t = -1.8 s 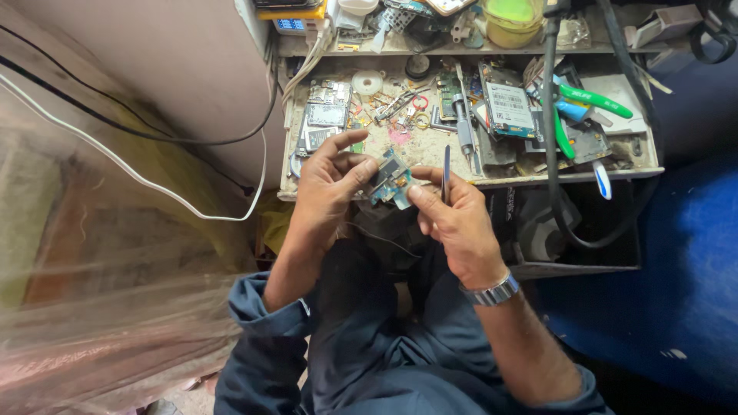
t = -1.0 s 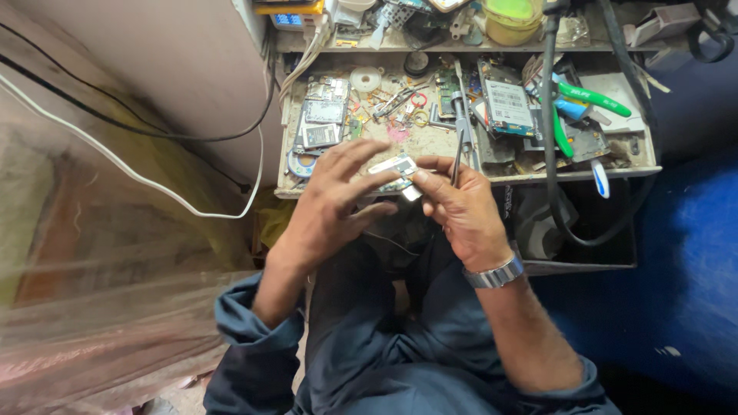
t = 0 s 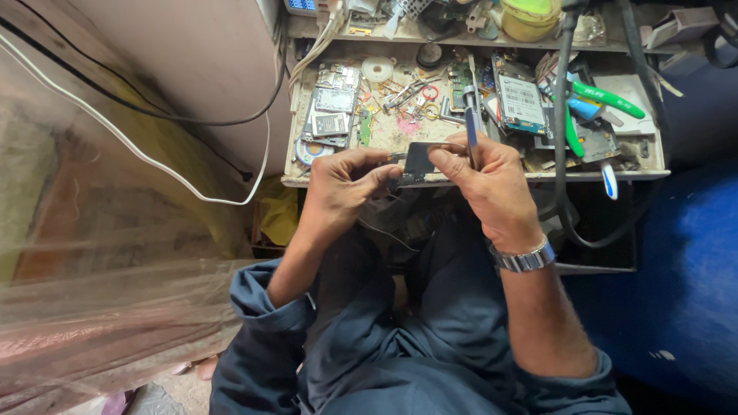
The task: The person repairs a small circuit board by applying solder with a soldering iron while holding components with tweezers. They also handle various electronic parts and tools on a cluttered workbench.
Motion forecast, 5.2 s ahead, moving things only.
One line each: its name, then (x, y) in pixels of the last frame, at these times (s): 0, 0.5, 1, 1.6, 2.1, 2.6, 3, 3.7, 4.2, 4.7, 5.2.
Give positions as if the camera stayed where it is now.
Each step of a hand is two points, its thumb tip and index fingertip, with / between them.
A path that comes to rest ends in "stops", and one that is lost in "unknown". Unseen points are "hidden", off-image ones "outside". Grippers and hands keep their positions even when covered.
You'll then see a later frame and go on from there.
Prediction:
small circuit board: (415, 160) (412, 156) (413, 160) (414, 161) (410, 164) (404, 168) (400, 183) stops
metal tweezers: (472, 136) (462, 134) (453, 139) (448, 140) (446, 153) (429, 170) (548, 146) (543, 141) (554, 148) (551, 141) (503, 167)
grey rectangular block: (505, 147) (505, 147) (505, 147) (505, 147) (505, 147) (505, 147) (505, 147) (500, 140) (491, 141) (488, 141) (439, 177)
left hand: (394, 169)/(394, 159) (397, 173)/(394, 163) (394, 176)/(392, 167) (395, 176)/(390, 164) (395, 177)/(392, 156) (394, 183)/(394, 165) (383, 208)/(398, 187) (386, 204)/(398, 188) (378, 208)/(397, 187) stops
right hand: (437, 157)/(438, 149) (423, 156)/(427, 147) (419, 164)/(418, 149) (419, 169)/(416, 151) (419, 169)/(422, 155) (421, 181)/(416, 158) (521, 157)/(536, 153) (504, 155)/(528, 147) (511, 159)/(523, 157) (518, 153)/(517, 160) (473, 189)/(474, 183)

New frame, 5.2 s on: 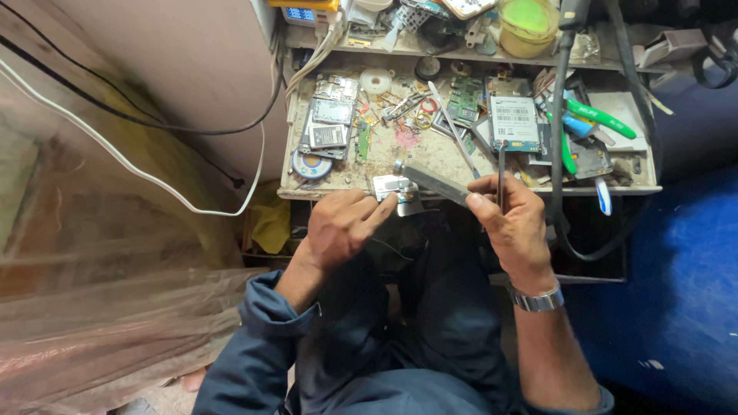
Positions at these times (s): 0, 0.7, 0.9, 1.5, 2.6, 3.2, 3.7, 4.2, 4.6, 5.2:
metal tweezers: (502, 176) (462, 169) (450, 170) (449, 177) (437, 180) (486, 146) (444, 202) (395, 334) (337, 311) (326, 309)
grey rectangular block: (438, 186) (414, 165) (408, 170) (415, 162) (400, 169) stops
left hand: (375, 214)/(395, 193) (376, 218)/(395, 194) (377, 218)/(396, 194) (377, 217)/(396, 195) (370, 213)/(393, 193) (340, 281)/(341, 267) (360, 308)/(357, 296) (392, 342)/(397, 341) (346, 329)/(350, 322) (331, 318)/(336, 320)
right hand: (472, 198)/(472, 191) (436, 187)/(446, 162) (434, 193)/(447, 163) (433, 187)/(449, 167) (421, 195)/(436, 170) (484, 161)/(486, 146) (455, 216)/(450, 205) (403, 341)/(407, 320) (475, 279)/(474, 262) outside

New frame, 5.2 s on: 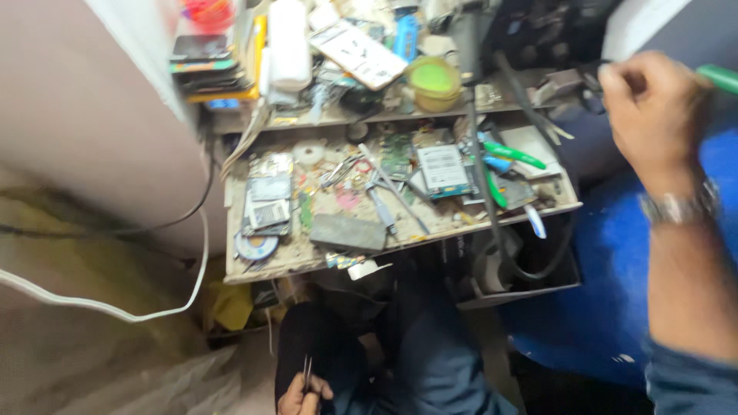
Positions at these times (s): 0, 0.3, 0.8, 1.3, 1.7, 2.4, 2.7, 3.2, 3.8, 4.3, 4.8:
hot air gun with black hose: (469, 40) (469, 40) (469, 40) (469, 40) (469, 40) (469, 40) (472, 18) (545, 76) (442, 393) (349, 322) (349, 301)
left hand: (314, 384)/(319, 385) (318, 374)/(319, 376) (317, 370)/(315, 372) (312, 371)/(315, 369) (315, 370)/(316, 367) (307, 381)/(315, 378) (309, 383)/(316, 379) (310, 390)/(316, 388) (301, 381)/(313, 375) (308, 387)/(321, 389) (314, 388)/(326, 383)
right hand: (613, 81)/(619, 88) (604, 14)/(619, 9) (612, 7)/(606, 9) (568, 34)/(582, 34) (530, 62)/(542, 58) (526, 58)/(547, 57) (453, 48)/(486, 31) (561, 14)/(536, 47) (387, 333)/(409, 316) (320, 322)/(337, 319) (325, 307)/(337, 294)

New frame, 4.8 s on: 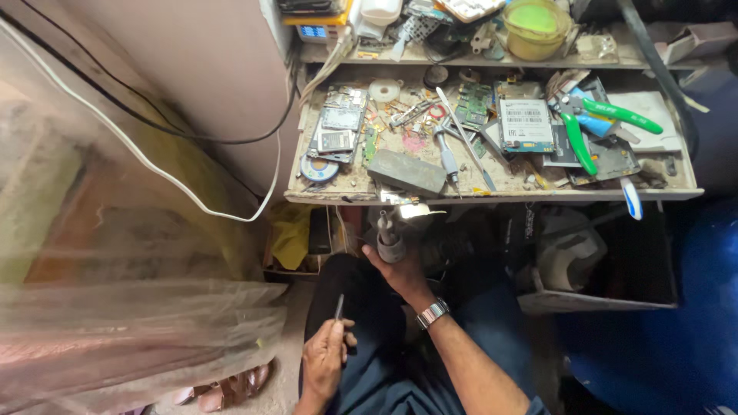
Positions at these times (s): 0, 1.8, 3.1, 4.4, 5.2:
metal tweezers: (338, 314) hidden (398, 285) (406, 288) (400, 282)
hot air gun with black hose: (390, 242) hidden (414, 258) stops
left hand: (340, 324)/(353, 325) (336, 216)/(336, 227) (400, 263)/(410, 276) (410, 261)/(415, 279) (397, 257)/(404, 272)
right hand: (366, 249)/(380, 241) (332, 156)/(346, 125) (390, 267)/(398, 259) (392, 265)/(397, 263) (391, 266)/(402, 255)

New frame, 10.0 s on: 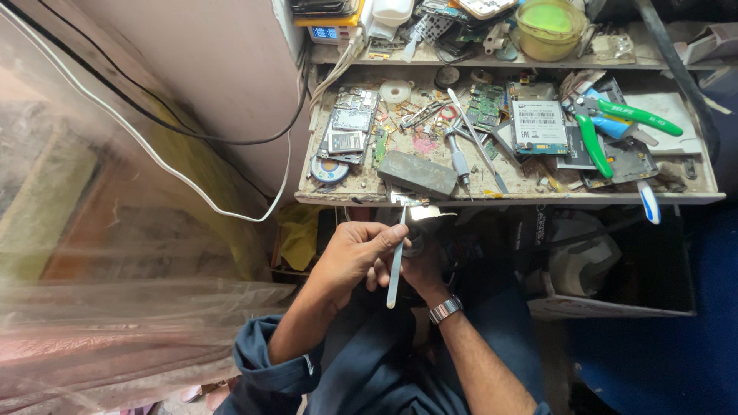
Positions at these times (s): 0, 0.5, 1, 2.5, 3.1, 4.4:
right hand: (388, 246)/(394, 245) (387, 244)/(394, 242) (386, 245)/(393, 241) (386, 248)/(393, 240) (386, 246)/(395, 237) (380, 259)/(388, 248)

